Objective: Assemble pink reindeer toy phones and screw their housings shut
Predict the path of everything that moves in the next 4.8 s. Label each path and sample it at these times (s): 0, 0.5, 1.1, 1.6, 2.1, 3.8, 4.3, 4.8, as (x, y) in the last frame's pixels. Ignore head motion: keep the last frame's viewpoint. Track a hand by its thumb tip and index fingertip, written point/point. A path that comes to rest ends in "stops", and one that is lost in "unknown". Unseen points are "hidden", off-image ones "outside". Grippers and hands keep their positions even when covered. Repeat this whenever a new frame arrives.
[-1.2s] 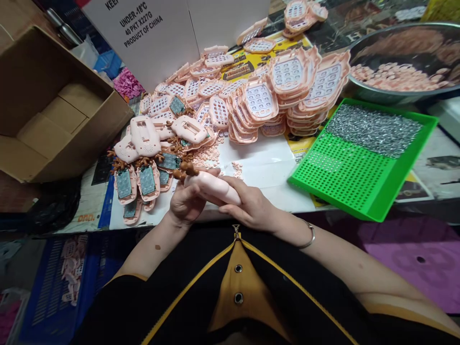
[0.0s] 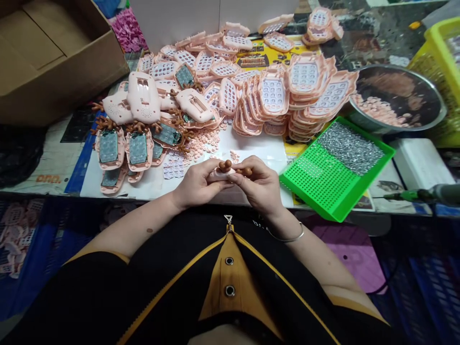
pink reindeer toy phone: (225, 174) (234, 177) (235, 174) (237, 175) (233, 175) (271, 183) (273, 181) (269, 186)
dark electric screwdriver: (435, 195) (435, 195) (435, 195) (435, 195) (435, 195) outside outside hidden
left hand: (234, 184)/(230, 172) (245, 186)/(249, 173) (240, 184)/(247, 170) (239, 185)/(243, 166) (230, 185)/(234, 169) (284, 178)/(284, 174) (288, 177)/(284, 174) (283, 182)/(281, 178)
right hand: (228, 174)/(230, 170) (242, 172)/(243, 173) (245, 172)/(249, 167) (236, 177)/(242, 170) (240, 174)/(245, 167) (445, 150)/(437, 137) (391, 145)/(391, 127) unknown

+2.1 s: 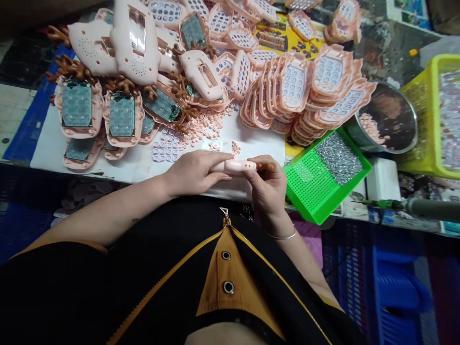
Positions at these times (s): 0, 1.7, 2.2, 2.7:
pink reindeer toy phone: (234, 168) (269, 181) (271, 180) (267, 184)
dark electric screwdriver: (430, 209) outside outside hidden
left hand: (229, 178)/(235, 161) (283, 178)/(281, 173) (287, 178)/(282, 174) (282, 183)/(279, 177)
right hand: (245, 169)/(249, 161) (454, 179)/(442, 164) (389, 163)/(390, 145) unknown

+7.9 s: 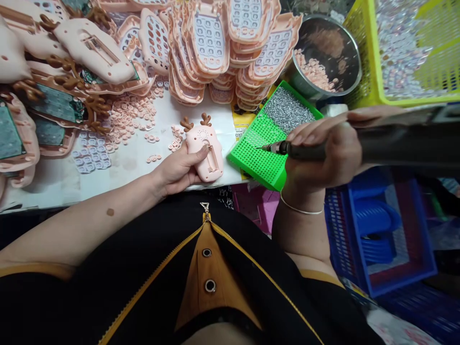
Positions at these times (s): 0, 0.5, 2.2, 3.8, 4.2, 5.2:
pink reindeer toy phone: (205, 153) (204, 153) (207, 153) (198, 156) (173, 190) outside
dark electric screwdriver: (370, 145) hidden (332, 148) (337, 212) hidden hidden
left hand: (215, 147)/(208, 139) (214, 146)/(211, 142) (218, 149)/(210, 138) (209, 157)/(205, 146) (173, 231)/(189, 186) outside
right hand: (343, 129)/(309, 149) (275, 175)/(273, 186) (251, 133)/(268, 138) (349, 166)/(336, 159) (222, 229)/(236, 182) (127, 218)/(144, 199)

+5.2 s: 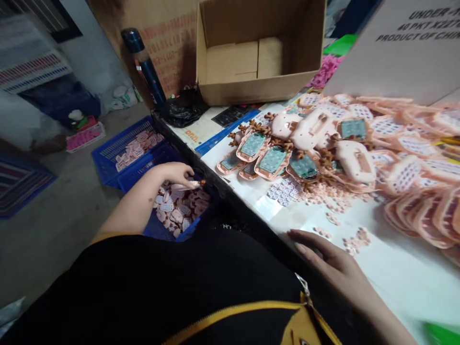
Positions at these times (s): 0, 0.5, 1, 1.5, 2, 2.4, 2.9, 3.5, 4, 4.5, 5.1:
pink back housing with antlers and circuit board: (315, 127) (315, 127) (320, 116) (340, 205) (340, 214) (323, 200) (324, 210) (330, 201) (331, 200) (335, 211) (355, 209)
pink front housing with white keypad: outside outside outside outside outside outside outside (439, 206) (371, 227) (393, 244) (374, 224)
left hand: (196, 189)/(195, 180) (304, 145)/(319, 112) (337, 108)/(347, 92) (331, 225)/(340, 232) (337, 227)/(348, 186) (344, 175)/(351, 203) (336, 175)/(350, 217) (338, 170)/(369, 192) (337, 160)/(375, 178) (366, 177)/(374, 193) (433, 238)/(385, 209)
right hand: (296, 243)/(287, 236) (298, 225)/(286, 224) (307, 225)/(293, 222) (413, 238)/(349, 219) (381, 242)/(349, 226) (377, 237)/(356, 233) outside (443, 247)/(425, 240) (433, 265)/(380, 232) (414, 271)/(361, 227) (339, 233)/(358, 204)

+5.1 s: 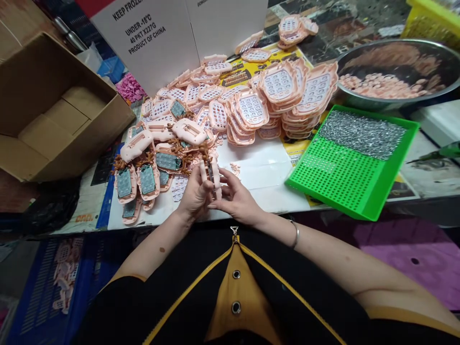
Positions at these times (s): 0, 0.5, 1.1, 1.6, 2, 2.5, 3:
pink back housing with antlers and circuit board: (205, 179) (210, 176) (214, 190) (216, 188) (220, 192) (226, 187) (237, 176)
pink front housing with white keypad: (216, 179) (219, 175) (219, 191) (220, 191) (224, 188) (228, 194) (239, 182)
left hand: (211, 182)/(214, 164) (217, 179)/(220, 161) (209, 179)/(213, 174) (216, 185)/(215, 176) (213, 195)/(212, 181) (216, 187)/(219, 175) (240, 190)/(231, 172)
right hand: (206, 207)/(212, 168) (209, 206)/(213, 169) (216, 207)/(208, 192) (220, 201)/(216, 193) (220, 205)/(218, 188) (231, 198)/(226, 188) (243, 181)/(228, 177)

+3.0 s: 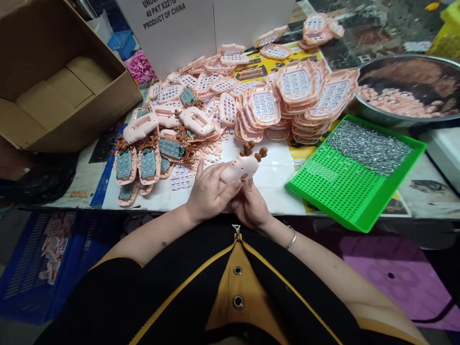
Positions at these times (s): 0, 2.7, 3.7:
dark electric screwdriver: (442, 123) outside hidden
pink back housing with antlers and circuit board: (239, 172) (272, 186) (271, 190)
left hand: (241, 185)/(234, 167) (285, 184)/(283, 176) (285, 188)/(284, 179)
right hand: (245, 176)/(230, 172) (418, 148)/(396, 136) unknown

